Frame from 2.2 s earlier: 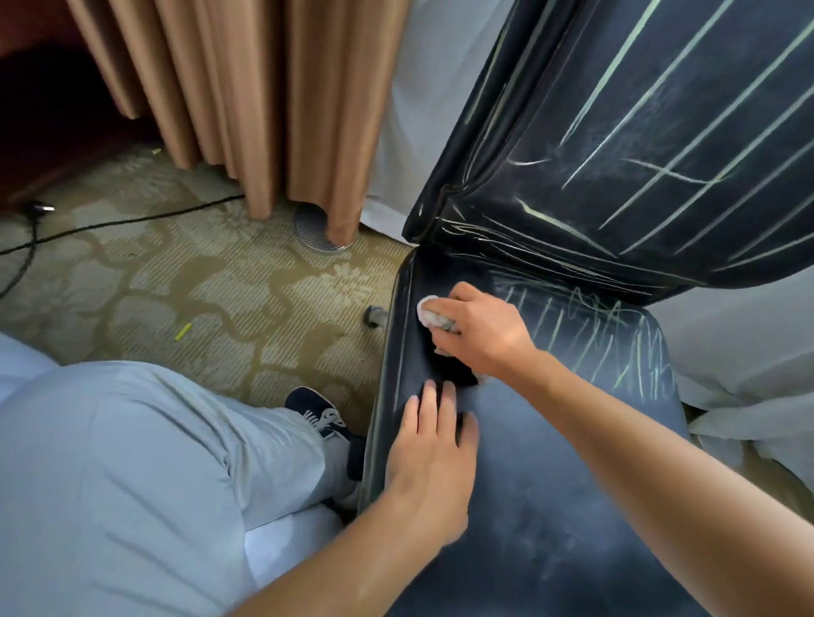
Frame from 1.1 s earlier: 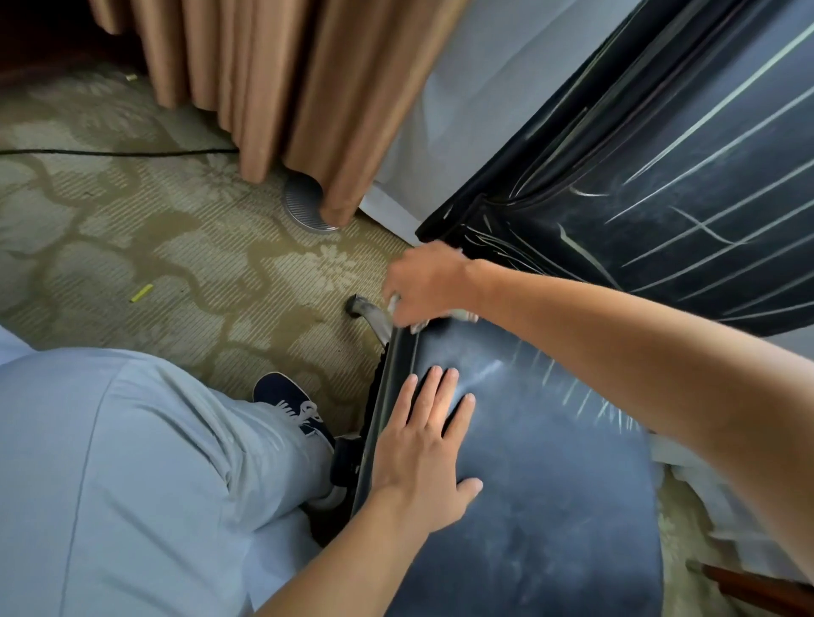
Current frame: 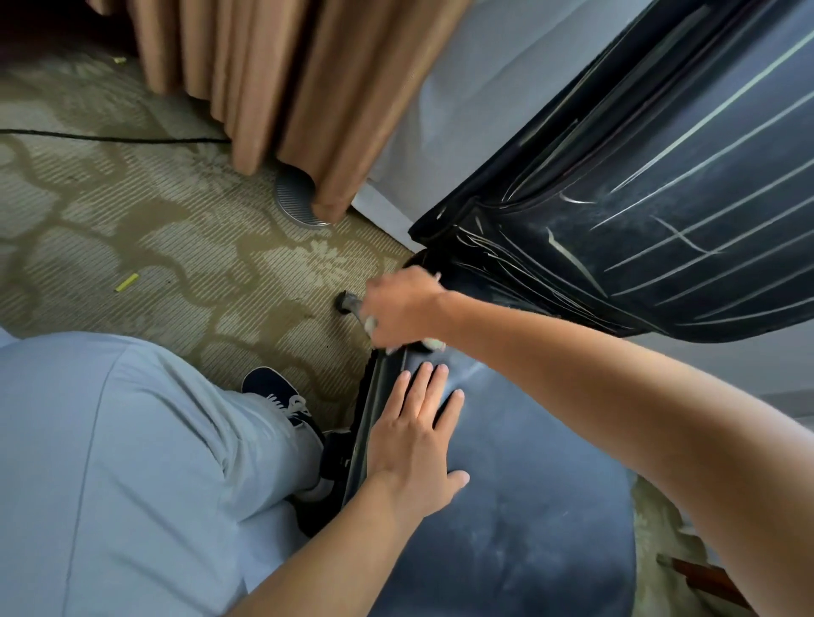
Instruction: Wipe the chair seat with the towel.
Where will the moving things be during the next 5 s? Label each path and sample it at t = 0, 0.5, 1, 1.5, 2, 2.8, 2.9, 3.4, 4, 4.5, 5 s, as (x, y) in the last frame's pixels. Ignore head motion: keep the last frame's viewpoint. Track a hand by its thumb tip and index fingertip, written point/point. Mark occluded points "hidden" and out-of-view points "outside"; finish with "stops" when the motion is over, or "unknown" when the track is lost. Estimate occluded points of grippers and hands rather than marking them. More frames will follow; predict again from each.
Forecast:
small crumpled white towel: (382, 331) (381, 330) (394, 263) (366, 346) (366, 401) (374, 370) (367, 406) (363, 420) (352, 451) (319, 592) (342, 424)
left hand: (474, 460)/(461, 376) (469, 458)/(453, 376) (463, 450)/(452, 377) (452, 460)/(447, 424) (460, 507)/(462, 429) (457, 527)/(458, 466) (453, 524)/(464, 485) (459, 565)/(462, 485) (454, 599)/(467, 510) (445, 597)/(460, 523) (448, 609)/(457, 523)
right hand: (378, 330)/(385, 330) (384, 332)/(387, 332) (397, 258)/(404, 242) (366, 343)/(372, 333) (378, 395)/(377, 396) (385, 375)/(382, 370) (386, 412)/(372, 412) (378, 433)/(367, 423) (361, 461)/(361, 445) (335, 593)/(345, 584) (349, 425)/(360, 411)

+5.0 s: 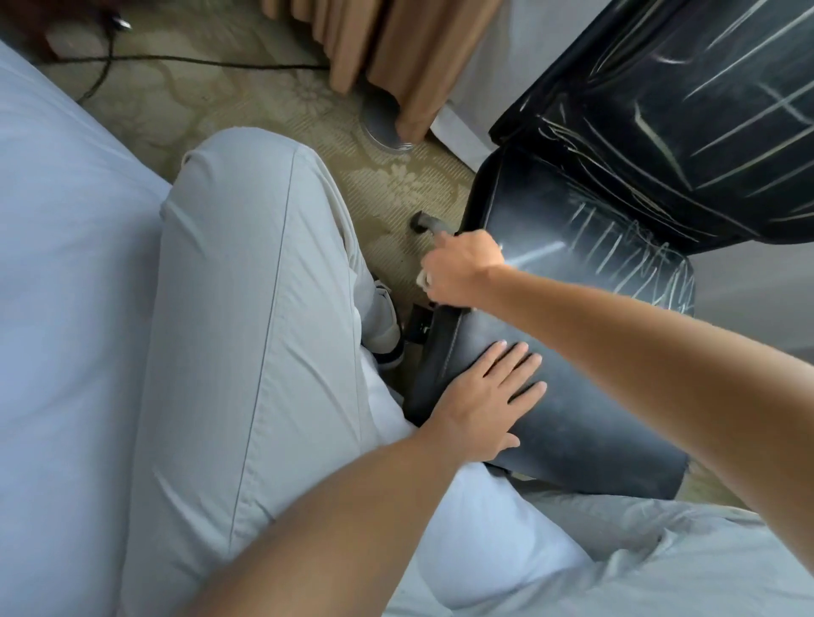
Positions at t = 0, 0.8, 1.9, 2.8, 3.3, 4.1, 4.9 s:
small crumpled white towel: (426, 279) (440, 231) (564, 276) (598, 247) (582, 232) (573, 208) (540, 159)
left hand: (504, 437)/(517, 375) (537, 386)/(541, 329) (500, 296)/(500, 275) (542, 278)/(546, 226) (540, 262)/(541, 212) (541, 260)/(541, 216) (533, 246)/(537, 223)
right hand: (433, 276)/(441, 272) (449, 229)/(448, 223) (561, 293)/(570, 277) (595, 258)/(602, 255) (587, 243)/(591, 228) (574, 220)/(574, 202) (537, 172)/(543, 176)

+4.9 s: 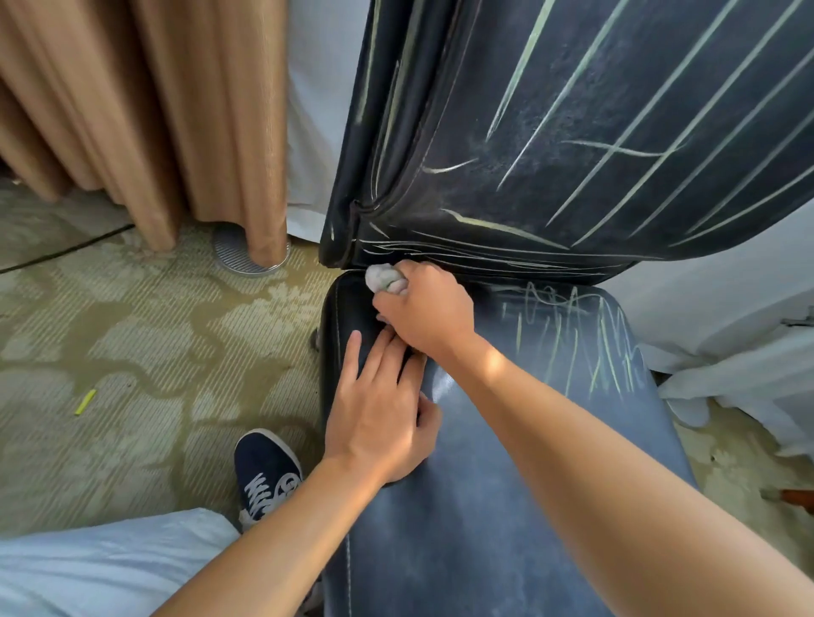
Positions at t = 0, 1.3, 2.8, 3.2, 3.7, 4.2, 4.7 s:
small crumpled white towel: (385, 280) (434, 322) (615, 370) (604, 365) (597, 362) (613, 382) (651, 379)
left hand: (418, 398)/(416, 355) (413, 399)/(412, 366) (503, 429)/(479, 362) (503, 429)/(480, 365) (501, 428)/(473, 367) (552, 466)/(536, 411) (598, 461)/(583, 411)
right hand: (388, 297)/(399, 297) (439, 344)/(444, 333) (612, 388)/(618, 389) (602, 383)/(608, 382) (598, 376)/(601, 376) (613, 399)/(611, 380) (646, 392)/(643, 371)

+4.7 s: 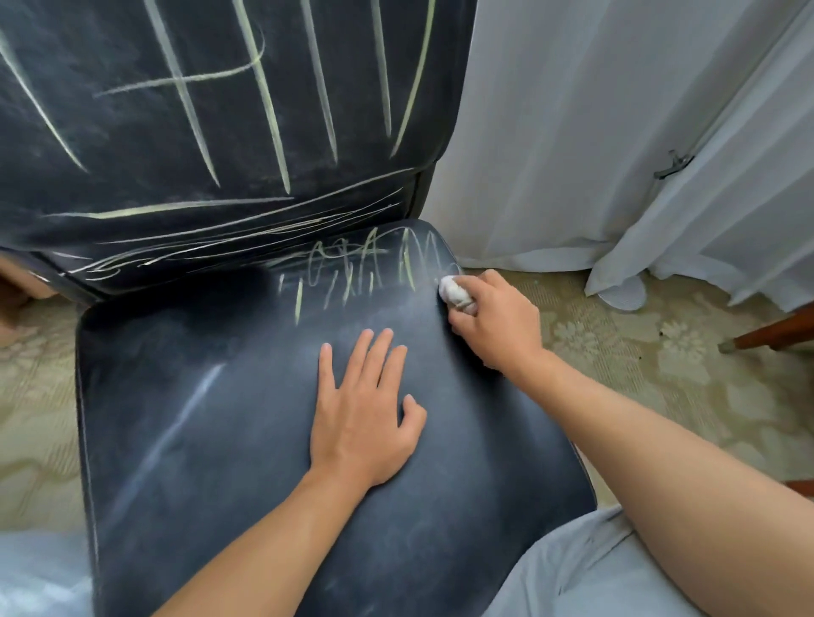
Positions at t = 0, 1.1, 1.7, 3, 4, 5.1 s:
small crumpled white towel: (457, 293) (447, 271) (442, 257) (419, 275) (374, 225) (393, 280)
left hand: (404, 398)/(392, 351) (417, 403)/(401, 348) (416, 406)/(401, 350) (421, 413)/(401, 354) (422, 408)/(401, 352) (416, 415)/(402, 360)
right hand: (452, 309)/(450, 288) (445, 286)/(438, 271) (441, 268)/(432, 250) (418, 290)/(418, 282) (374, 219)/(385, 230) (398, 294)/(402, 290)

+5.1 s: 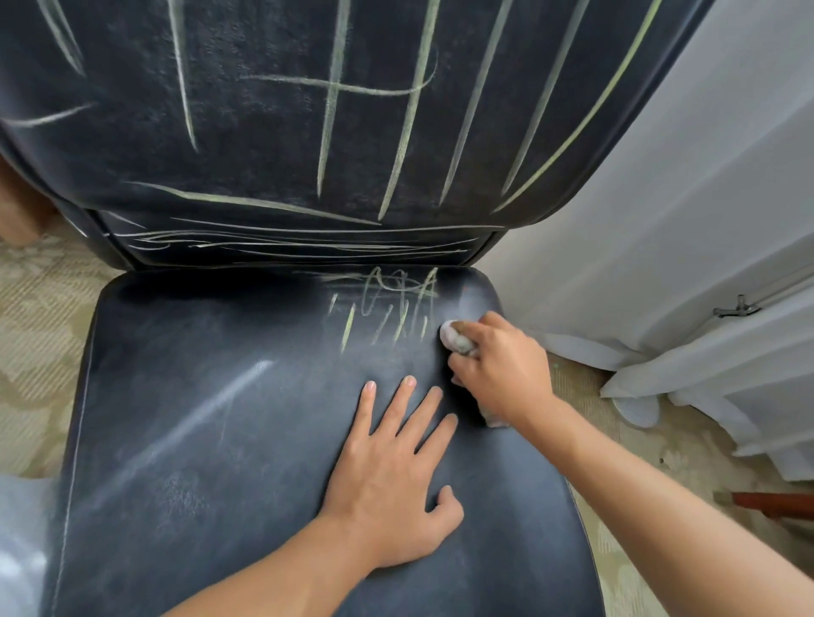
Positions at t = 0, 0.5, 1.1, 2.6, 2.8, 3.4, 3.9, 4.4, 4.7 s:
small crumpled white towel: (457, 338) (434, 269) (432, 278) (414, 315) (403, 270) (406, 343) (395, 289) (379, 300) (380, 277)
left hand: (440, 496)/(438, 426) (379, 471)/(383, 398) stops
right hand: (457, 355)/(461, 352) (430, 258)/(437, 276) (431, 276)/(435, 290) (414, 324)/(426, 333) (407, 275)/(412, 282) (407, 353)/(418, 357) (396, 299)/(404, 304) (383, 308)/(393, 315) (380, 287)/(390, 272)

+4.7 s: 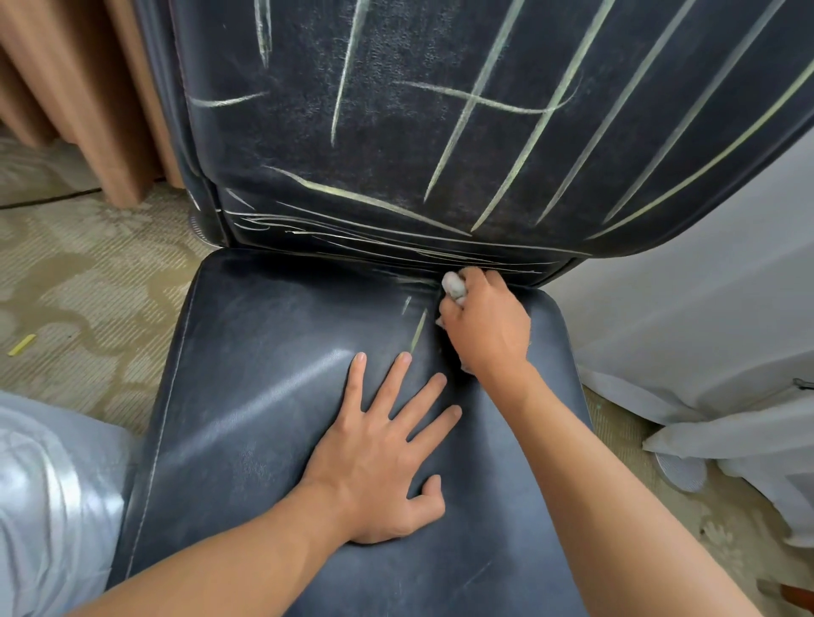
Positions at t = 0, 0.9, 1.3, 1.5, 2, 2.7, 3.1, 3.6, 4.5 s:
small crumpled white towel: (454, 288) (419, 304) (378, 293) (437, 281) (363, 280) (458, 308) (373, 324) (416, 258) (329, 250)
left hand: (431, 477)/(440, 407) (431, 481)/(437, 410) (430, 488)/(433, 417) (421, 465)/(442, 399) (337, 420)/(342, 354) (323, 411)/(332, 351) (310, 399)/(325, 346) (287, 373)/(291, 306) (284, 364)/(290, 302)
right hand: (453, 297)/(464, 284) (414, 320)/(417, 296) (372, 316)/(373, 288) (432, 291)/(443, 276) (360, 298)/(358, 274) (445, 324)/(460, 308) (371, 348)/(383, 310) (406, 263)/(422, 268) (317, 262)/(336, 265)

